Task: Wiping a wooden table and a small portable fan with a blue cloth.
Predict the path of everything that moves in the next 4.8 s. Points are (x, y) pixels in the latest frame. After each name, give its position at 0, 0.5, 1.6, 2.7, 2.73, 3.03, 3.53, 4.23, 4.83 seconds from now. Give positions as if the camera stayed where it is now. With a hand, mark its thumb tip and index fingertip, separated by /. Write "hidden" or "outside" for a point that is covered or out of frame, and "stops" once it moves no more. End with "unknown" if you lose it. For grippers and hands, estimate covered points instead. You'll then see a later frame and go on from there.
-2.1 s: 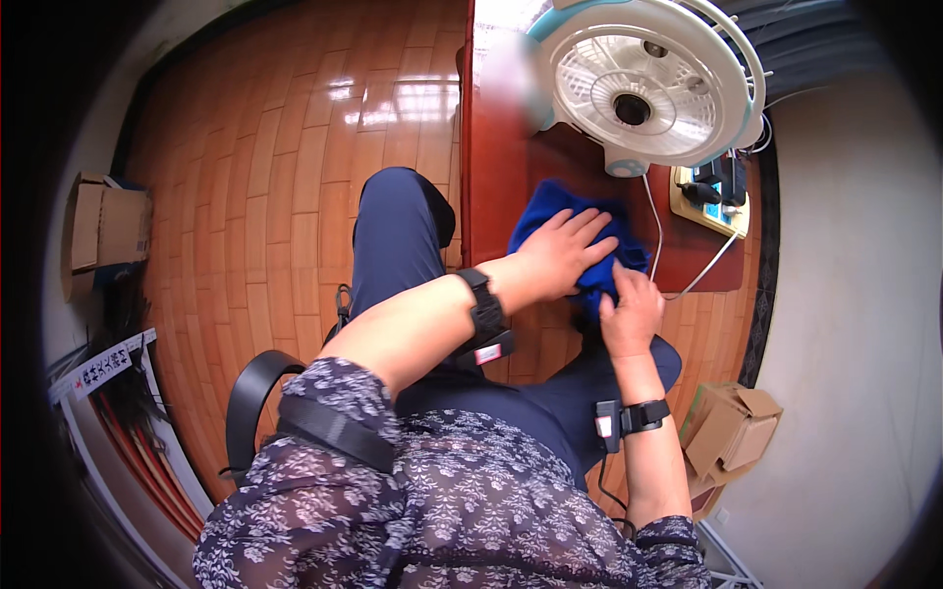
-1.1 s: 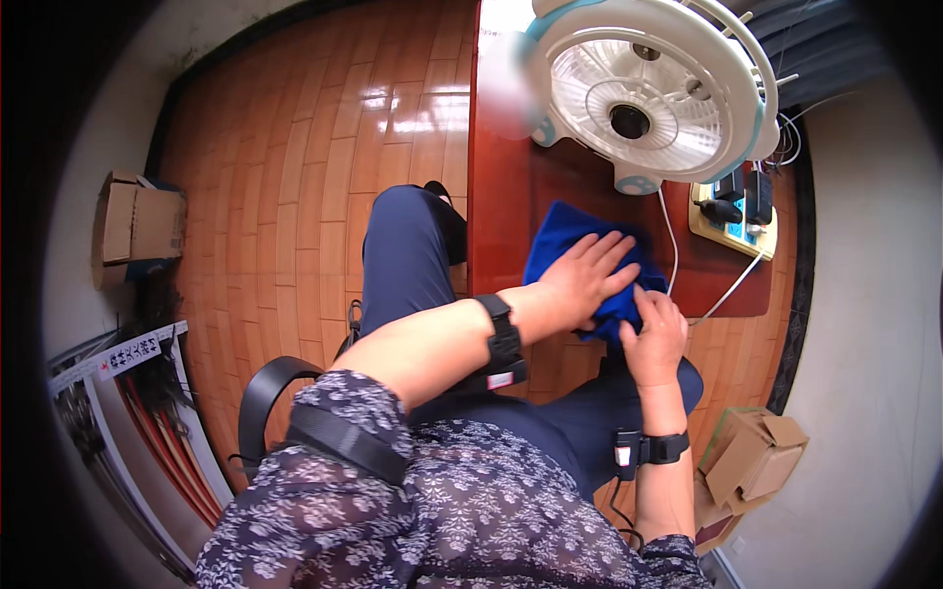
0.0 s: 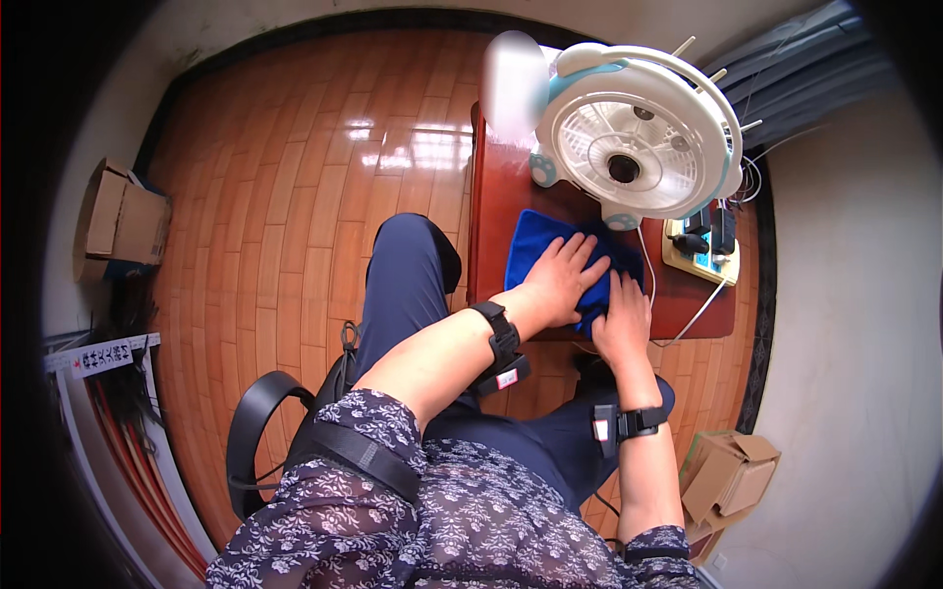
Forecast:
blue cloth: (572, 268) (524, 271) (530, 272) (522, 287) (523, 283) (537, 269) (565, 276) (516, 296) (549, 294)
left hand: (571, 315)/(603, 258) (500, 315)/(525, 246) (528, 322)/(557, 258) (525, 344)/(543, 271) (530, 338)/(546, 264) (540, 319)/(561, 250) (562, 321)/(591, 265) (500, 354)/(533, 300) (546, 336)/(560, 270)
right hand: (602, 311)/(612, 271) (541, 303)/(540, 255) (570, 312)/(567, 270) (559, 319)/(555, 284) (563, 311)/(559, 277) (579, 299)/(576, 261) (597, 286)/(604, 264) (549, 323)/(546, 296) (619, 376)/(636, 355)

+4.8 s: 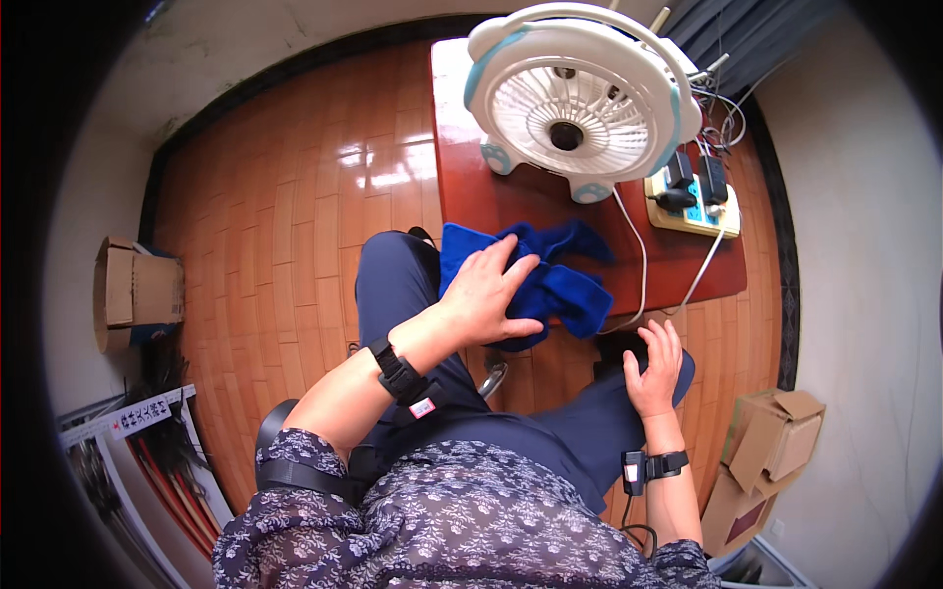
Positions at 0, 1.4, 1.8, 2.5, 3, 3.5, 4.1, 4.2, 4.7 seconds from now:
blue cloth: (530, 283) (500, 251) (501, 254) (503, 242) (499, 238) (528, 260) (547, 263) (547, 262) (480, 249)
left hand: (536, 326)/(538, 256) (525, 263)/(527, 226) (530, 268)/(530, 226) (535, 237)/(526, 191) (531, 229)/(517, 184) (585, 278)/(590, 233) (603, 274)/(603, 225) (602, 277)/(601, 228) (496, 245)/(480, 198)
right hand: (627, 354)/(640, 329) (658, 371)/(673, 356) (653, 368)/(666, 354) (651, 372)/(664, 359) stops

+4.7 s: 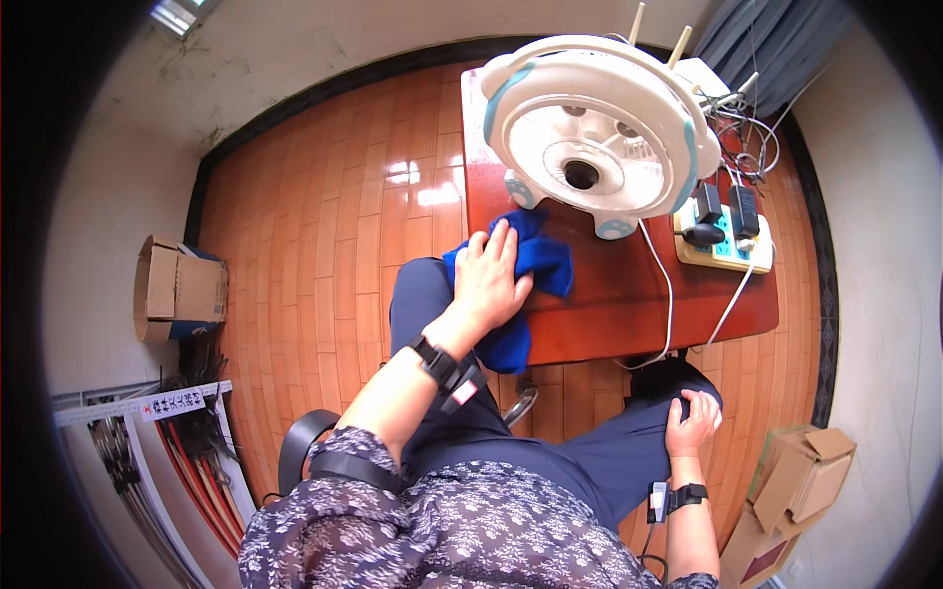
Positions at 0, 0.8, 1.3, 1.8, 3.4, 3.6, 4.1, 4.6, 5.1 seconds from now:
blue cloth: (510, 280) (504, 266) (499, 267) (508, 285) (504, 278) (504, 243) (509, 300) (510, 296) (519, 296)
left hand: (525, 276)/(510, 229) (521, 263)/(505, 216) (514, 260)/(495, 212) (509, 301)/(501, 247) (516, 295)/(541, 271) (506, 250)/(517, 217) (530, 315)/(548, 280) (535, 328)/(560, 288) (546, 326)/(564, 285)

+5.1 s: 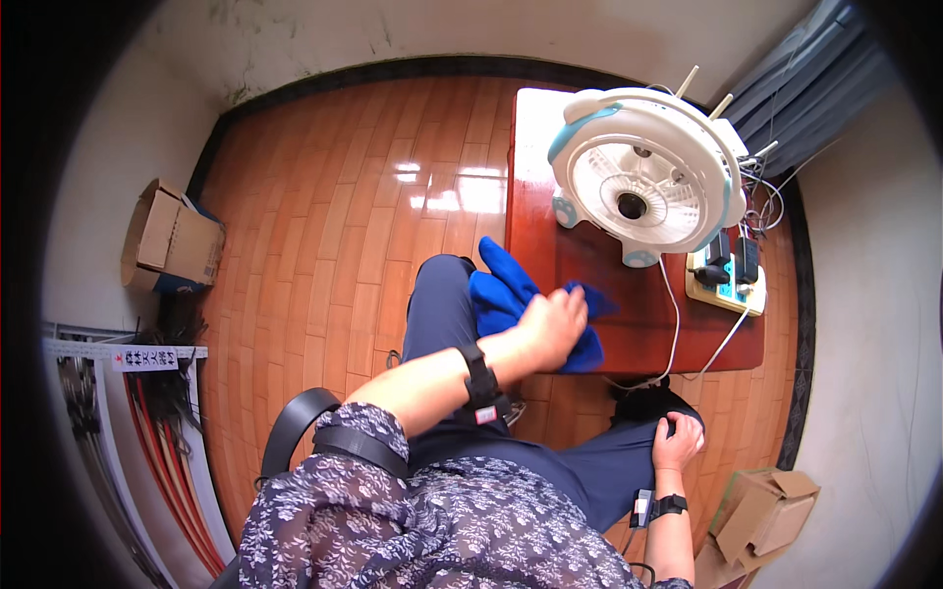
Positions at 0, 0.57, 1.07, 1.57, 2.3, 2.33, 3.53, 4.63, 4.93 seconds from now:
blue cloth: (533, 306) (654, 334) (592, 314) (604, 327) (592, 334) (590, 333) (541, 314) (552, 316) (557, 303)
left hand: (556, 338)/(577, 303) (628, 350)/(666, 315) (527, 352)/(550, 307) (513, 337)/(527, 302) (507, 300)/(507, 258) (508, 300)/(507, 258) (475, 325)/(486, 287) (488, 335)/(509, 300) (503, 324)/(526, 286)
right hand: (663, 421)/(670, 417) (616, 370)/(629, 343) (563, 346)/(594, 298) (597, 346)/(618, 313) (569, 372)/(593, 336) (568, 370)/(593, 333) (508, 348)/(532, 320) (519, 352)/(544, 325) (527, 337)/(560, 299)

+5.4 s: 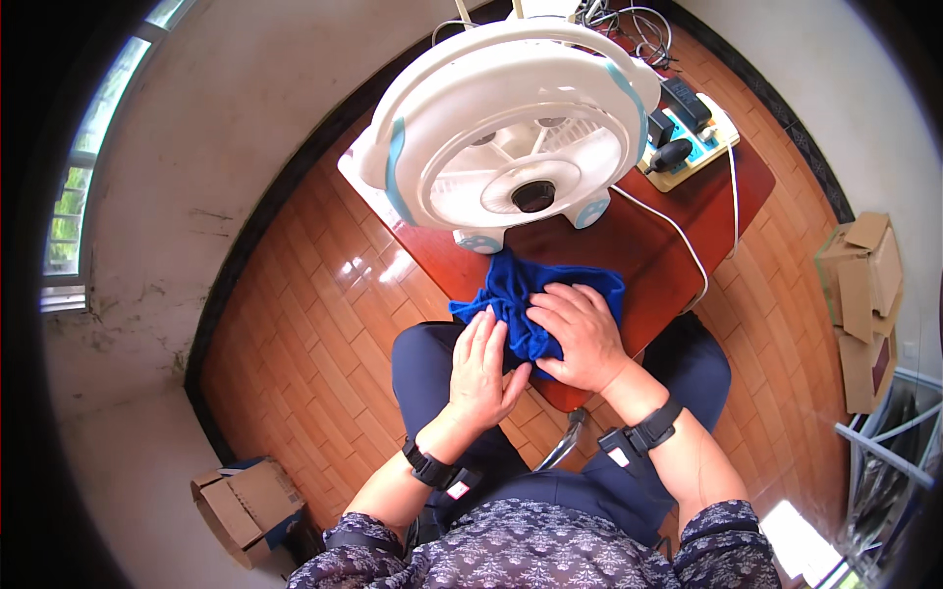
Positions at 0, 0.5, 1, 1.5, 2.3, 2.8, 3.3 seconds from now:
blue cloth: (536, 305) (546, 320) (590, 312) (538, 311) (507, 295) (548, 348) (497, 307)
left hand: (525, 366)/(501, 316) (532, 388)/(522, 349) (559, 409)/(566, 381) (524, 393)/(519, 367) (483, 362)/(471, 340) (502, 381)/(489, 349) (481, 374)/(467, 339)
right hand: (543, 354)/(534, 310) (556, 368)/(547, 327) (581, 344)/(578, 303) (536, 342)/(529, 303) (493, 332)/(476, 296) (533, 385)/(515, 351) (487, 334)/(472, 296)

